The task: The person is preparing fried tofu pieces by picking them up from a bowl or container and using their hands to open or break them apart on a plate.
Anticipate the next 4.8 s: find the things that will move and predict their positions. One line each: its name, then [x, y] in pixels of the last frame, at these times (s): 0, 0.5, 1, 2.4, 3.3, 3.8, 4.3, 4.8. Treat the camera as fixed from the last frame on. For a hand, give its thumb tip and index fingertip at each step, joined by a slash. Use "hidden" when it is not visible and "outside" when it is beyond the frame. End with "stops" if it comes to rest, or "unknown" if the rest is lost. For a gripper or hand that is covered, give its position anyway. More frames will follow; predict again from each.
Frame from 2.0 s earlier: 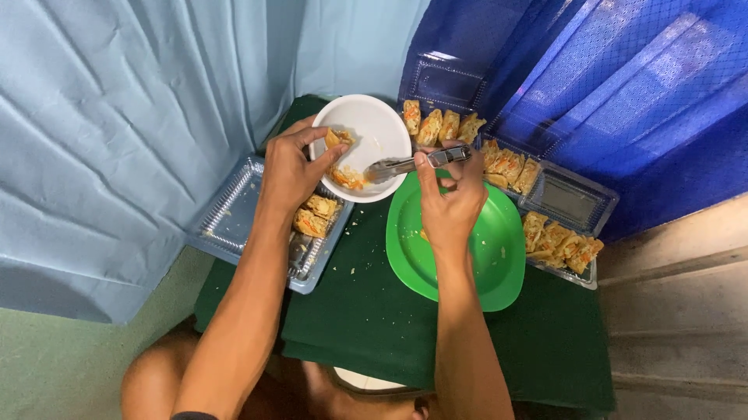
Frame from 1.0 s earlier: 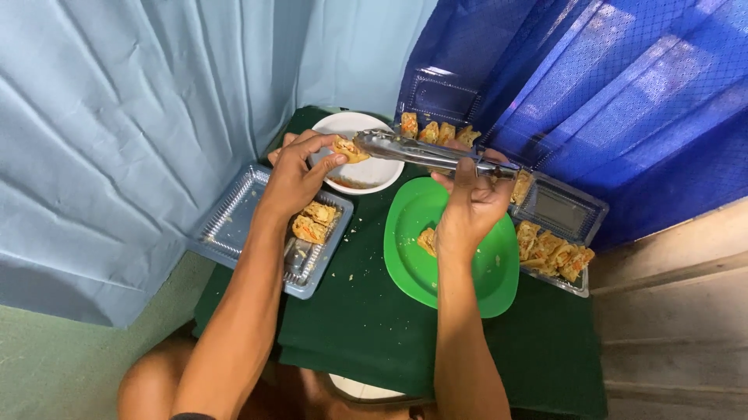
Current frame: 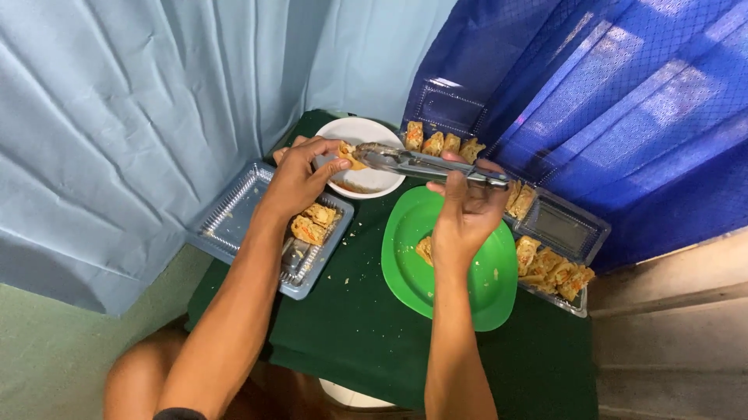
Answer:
metal tongs: [430, 167] [429, 136] [424, 118] [434, 150] [427, 162] [423, 168] [427, 169] [434, 155]
left hand: [350, 163]/[347, 151] [359, 158]/[349, 145] [352, 160]/[351, 154] [360, 159]/[353, 141] [345, 155]/[336, 142] [346, 150]/[336, 136] [347, 153]/[336, 137] [358, 160]/[352, 145]
right hand: [457, 172]/[481, 165] [455, 129]/[483, 123] [442, 100]/[467, 90] [454, 146]/[479, 140] [441, 153]/[466, 146] [436, 157]/[468, 153] [438, 155]/[463, 153] [463, 155]/[487, 150]

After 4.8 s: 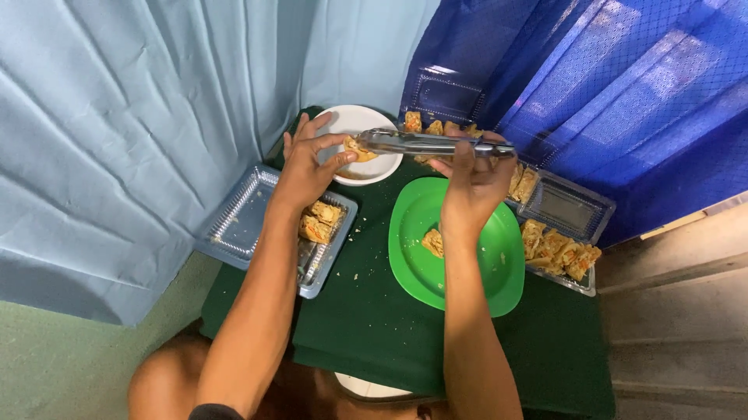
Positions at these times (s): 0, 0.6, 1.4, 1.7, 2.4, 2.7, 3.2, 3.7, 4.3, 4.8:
metal tongs: [435, 145] [431, 145] [421, 152] [397, 159] [408, 154] [407, 158] [393, 159] [396, 161] [424, 157] [437, 139]
fried tofu piece: [359, 149] [354, 146] [346, 139] [348, 140] [344, 136] [341, 137] [342, 136] [342, 135] [344, 143] [355, 141]
left hand: [358, 155]/[351, 141] [355, 151]/[352, 135] [350, 141]/[337, 134] [348, 142]/[336, 133] [344, 138]/[334, 132] [343, 139]/[334, 132] [344, 138]/[336, 132] [343, 137]/[334, 130] [343, 144]/[332, 138] [350, 149]/[347, 129]
right hand: [464, 143]/[488, 136] [461, 145]/[482, 137] [435, 145]/[458, 137] [410, 151]/[435, 142] [420, 148]/[445, 139] [415, 150]/[440, 138] [407, 151]/[430, 140] [416, 149]/[442, 146] [450, 148]/[474, 144] [474, 146]/[493, 141]

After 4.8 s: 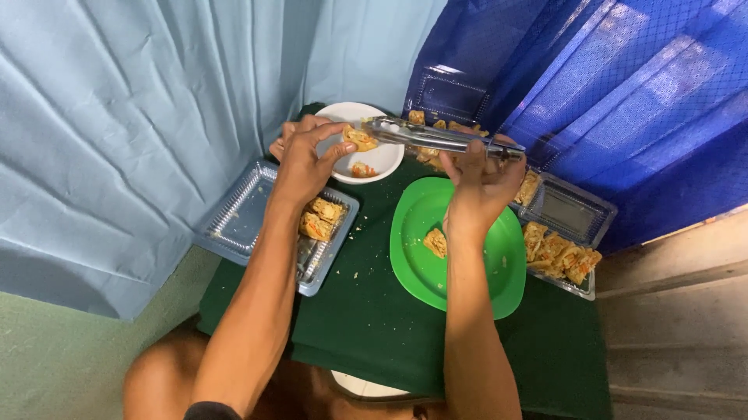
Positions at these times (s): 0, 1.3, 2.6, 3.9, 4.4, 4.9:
metal tongs: [442, 139] [433, 143] [435, 142] [436, 149] [420, 153] [402, 158]
fried tofu piece: [359, 139] [362, 145] [360, 143] [336, 135] [350, 132] [352, 134]
white bowl: [358, 142] [358, 142] [358, 142] [357, 146] [370, 150] [370, 151]
left hand: [354, 147]/[352, 127] [358, 148]/[355, 137] [357, 148]/[354, 135] [336, 134]/[328, 131] [351, 135]/[343, 126] [350, 135]/[342, 130]
right hand: [479, 147]/[498, 143] [465, 142]/[486, 139] [472, 144]/[493, 139] [451, 144]/[481, 137] [436, 146]/[463, 138] [417, 151]/[440, 139]

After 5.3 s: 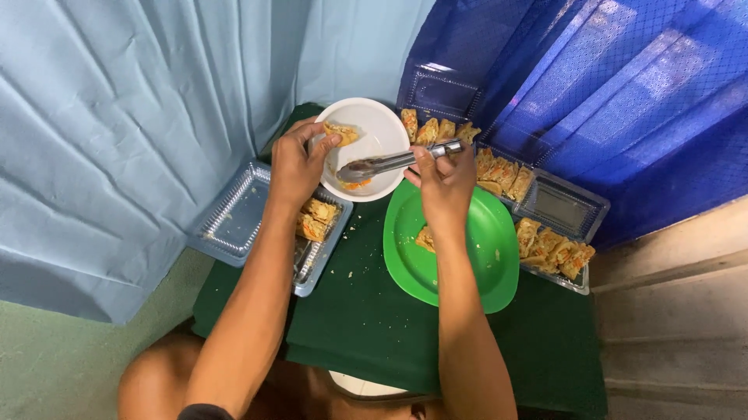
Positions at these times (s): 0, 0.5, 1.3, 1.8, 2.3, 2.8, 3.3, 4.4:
metal tongs: [400, 160] [434, 145] [439, 134] [446, 135] [419, 143] [397, 147] [416, 157] [411, 159]
fried tofu piece: [340, 134] [340, 140] [356, 139] [350, 134] [332, 136] [338, 129] [343, 129] [336, 134]
left hand: [338, 134]/[330, 129] [336, 141]/[325, 134] [353, 144]/[348, 128] [345, 140]/[338, 124] [335, 134]/[323, 132] [337, 131]/[327, 124] [340, 129]/[331, 122] [333, 133]/[325, 130]
right hand: [420, 147]/[441, 141] [468, 140]/[486, 140] [479, 141]/[498, 136] [484, 140]/[506, 137] [434, 135]/[459, 127] [420, 140]/[444, 133] [441, 148]/[478, 139] [440, 149]/[464, 155]

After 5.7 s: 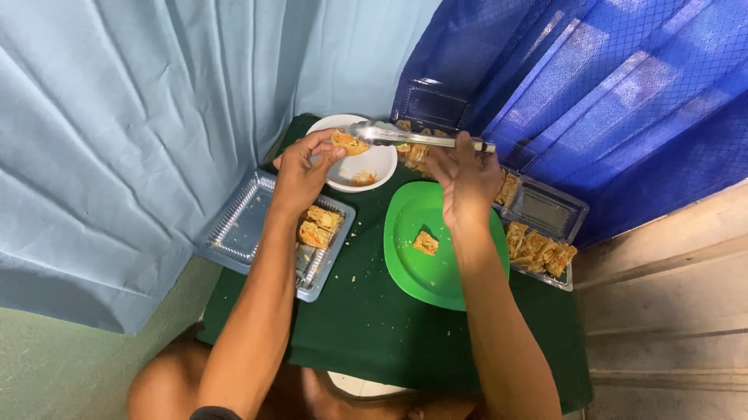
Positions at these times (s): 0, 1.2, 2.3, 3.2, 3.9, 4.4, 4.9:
metal tongs: [421, 139] [413, 141] [422, 141] [414, 139] [429, 157] [408, 158] [390, 164]
fried tofu piece: [348, 142] [343, 144] [343, 144] [341, 145] [326, 134] [332, 148] [340, 145]
left hand: [344, 149]/[343, 136] [342, 145]/[340, 129] [344, 154]/[338, 130] [345, 154]/[338, 131] [326, 138]/[315, 125] [341, 152]/[326, 139] [346, 151]/[332, 135]
right hand: [465, 135]/[469, 141] [453, 129]/[458, 140] [462, 130]/[469, 138] [454, 126]/[462, 135] [459, 151]/[483, 153] [423, 152]/[443, 146] [410, 161]/[430, 152]

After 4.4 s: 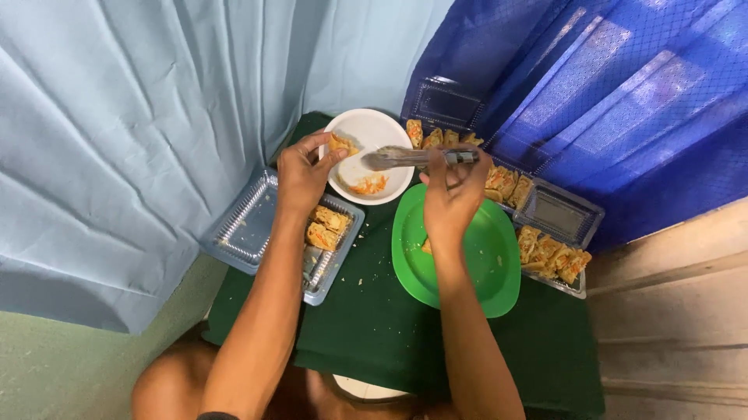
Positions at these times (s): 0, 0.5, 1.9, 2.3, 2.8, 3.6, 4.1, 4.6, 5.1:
metal tongs: [420, 157] [401, 164] [399, 176] [401, 180] [437, 150] [438, 155] [415, 162] [403, 176] [401, 176]
right hand: [435, 152]/[456, 146] [421, 161]/[442, 152] [425, 169]/[445, 182] [429, 172]/[448, 181] [477, 154]/[487, 155] [473, 156]/[493, 156] [438, 162]/[458, 159] [428, 167]/[466, 180] [425, 168]/[448, 172]

